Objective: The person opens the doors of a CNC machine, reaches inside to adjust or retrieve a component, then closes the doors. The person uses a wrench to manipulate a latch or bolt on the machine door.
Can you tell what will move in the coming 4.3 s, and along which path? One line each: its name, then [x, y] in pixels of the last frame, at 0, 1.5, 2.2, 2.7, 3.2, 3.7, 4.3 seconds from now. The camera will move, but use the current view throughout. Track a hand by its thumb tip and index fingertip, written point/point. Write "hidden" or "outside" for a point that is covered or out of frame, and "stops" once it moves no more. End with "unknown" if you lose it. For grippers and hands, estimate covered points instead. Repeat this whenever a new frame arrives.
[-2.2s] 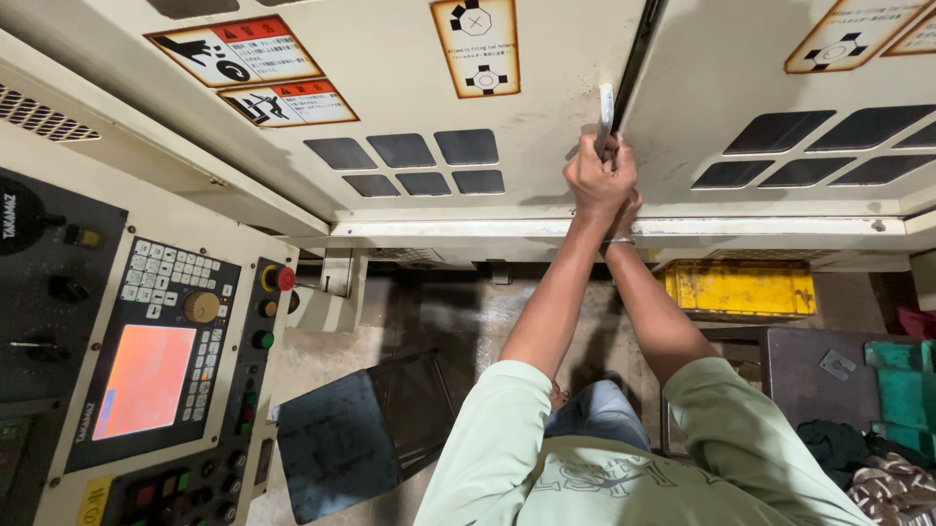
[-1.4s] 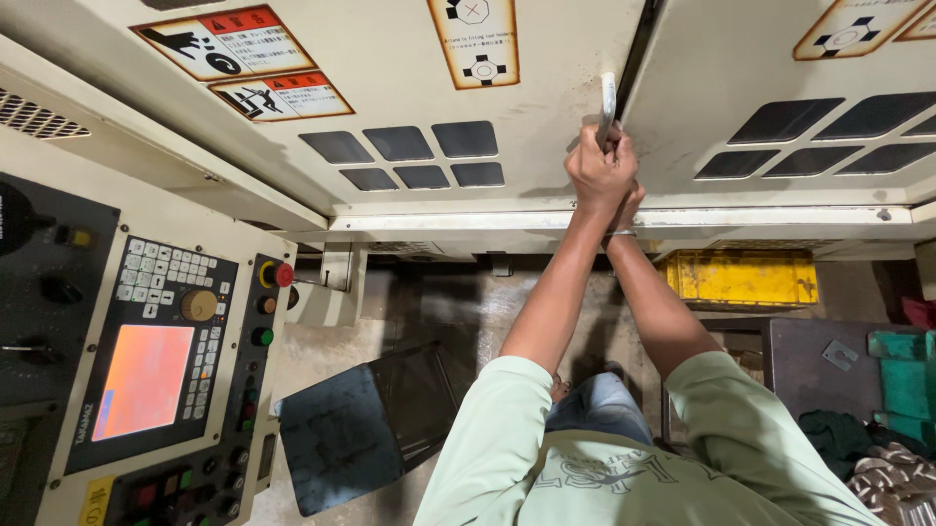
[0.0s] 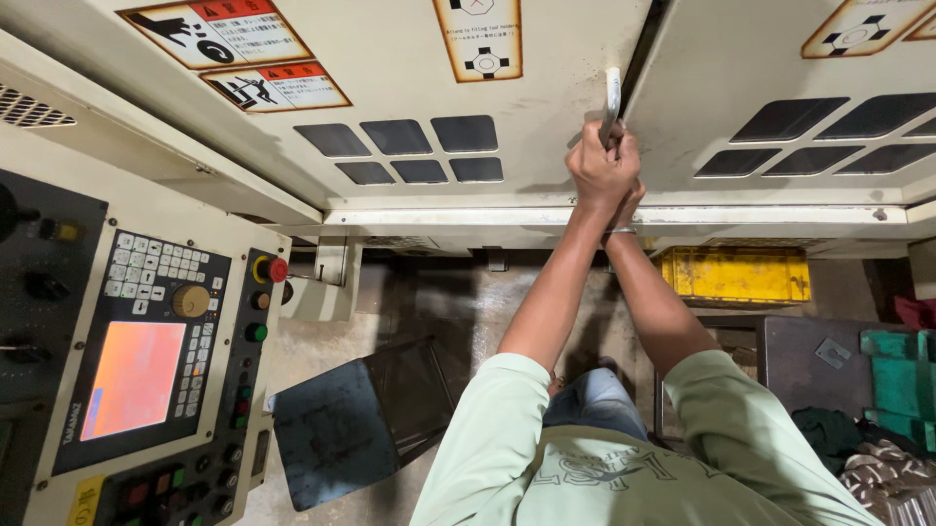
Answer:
left hand: [626, 129]/[613, 133] [625, 131]/[613, 132] [623, 136]/[613, 132] [627, 132]/[615, 125] [626, 83]/[632, 83] [617, 60]/[642, 92] [621, 84]/[630, 126]

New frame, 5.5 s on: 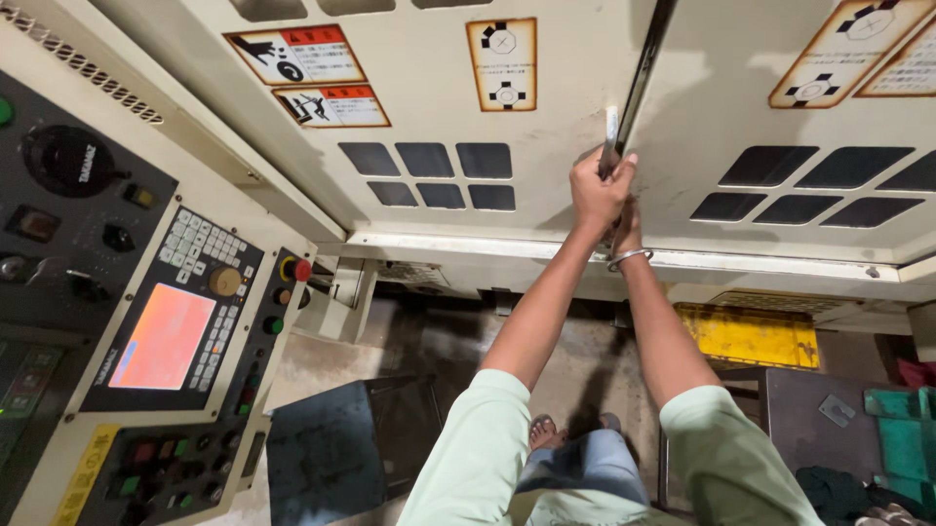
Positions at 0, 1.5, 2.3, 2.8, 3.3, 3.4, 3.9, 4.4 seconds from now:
right hand: [629, 167]/[603, 173] [590, 196]/[599, 195] [592, 195]/[604, 183] [600, 193]/[610, 183] [611, 191]/[600, 200] [620, 190]/[600, 201] [621, 182]/[610, 182] [593, 193]/[598, 193]

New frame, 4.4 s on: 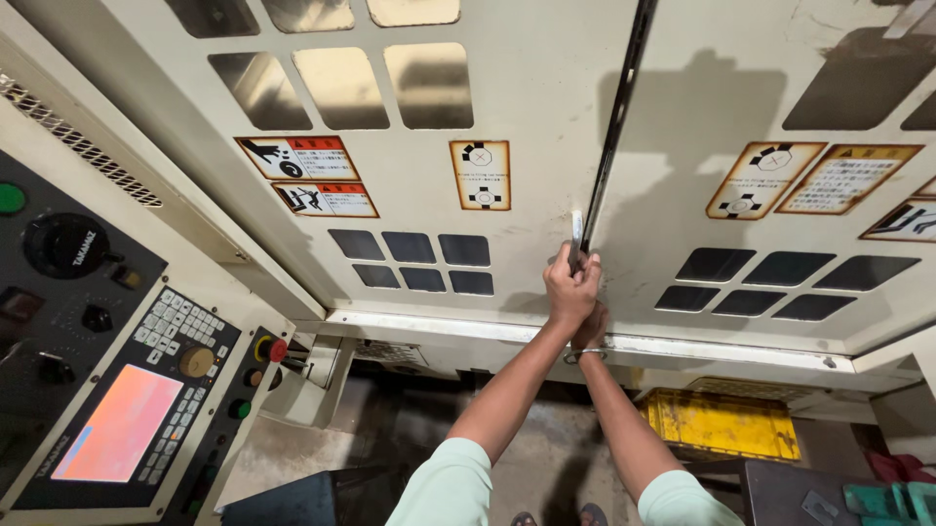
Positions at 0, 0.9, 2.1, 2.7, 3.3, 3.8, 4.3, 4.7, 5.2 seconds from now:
right hand: [566, 283]/[570, 283] [559, 288]/[568, 273] [560, 276]/[562, 272] [572, 282]/[570, 286] [575, 280]/[573, 277] [579, 278]/[568, 281] [582, 278]/[566, 283] stops

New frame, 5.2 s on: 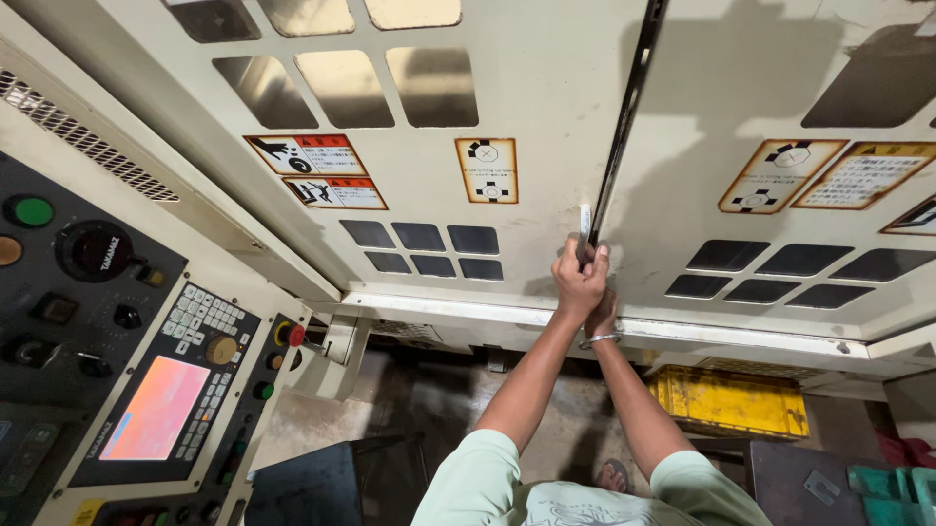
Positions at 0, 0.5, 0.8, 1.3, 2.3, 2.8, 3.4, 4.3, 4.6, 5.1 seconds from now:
left hand: [603, 247]/[588, 258] [604, 248]/[588, 259] [604, 250]/[588, 257] [604, 259]/[590, 273] [600, 270]/[586, 282] [602, 251]/[587, 263] [597, 235]/[600, 238] [607, 234]/[598, 244] stops
right hand: [597, 259]/[581, 263] [580, 266]/[574, 262] [590, 266]/[577, 265] [578, 278]/[577, 270] [591, 270]/[570, 261] [582, 264]/[579, 252] [603, 256]/[578, 264] [584, 254]/[571, 259] stops

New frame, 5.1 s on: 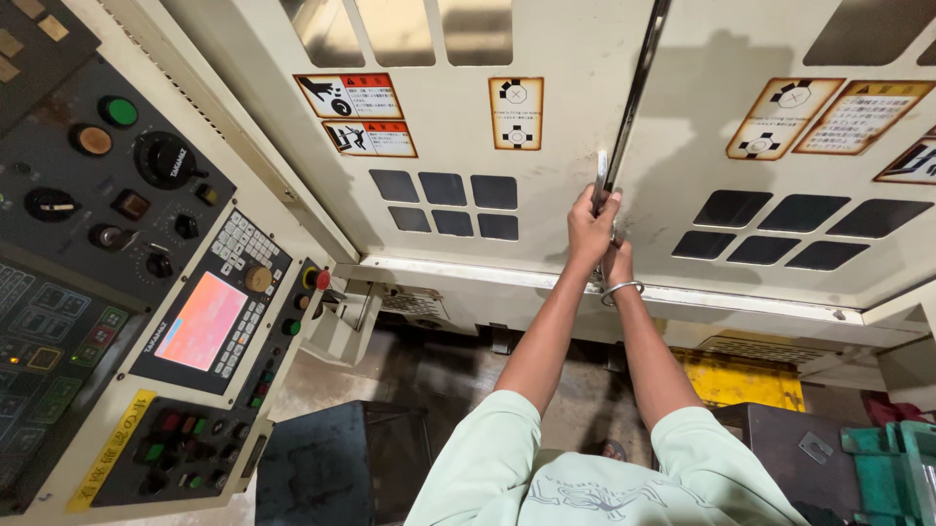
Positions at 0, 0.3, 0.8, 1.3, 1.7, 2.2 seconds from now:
left hand: [620, 191]/[609, 202] [618, 192]/[609, 204] [617, 198]/[608, 208] [615, 200]/[607, 210] [616, 202]/[608, 210] [615, 209]/[609, 209]

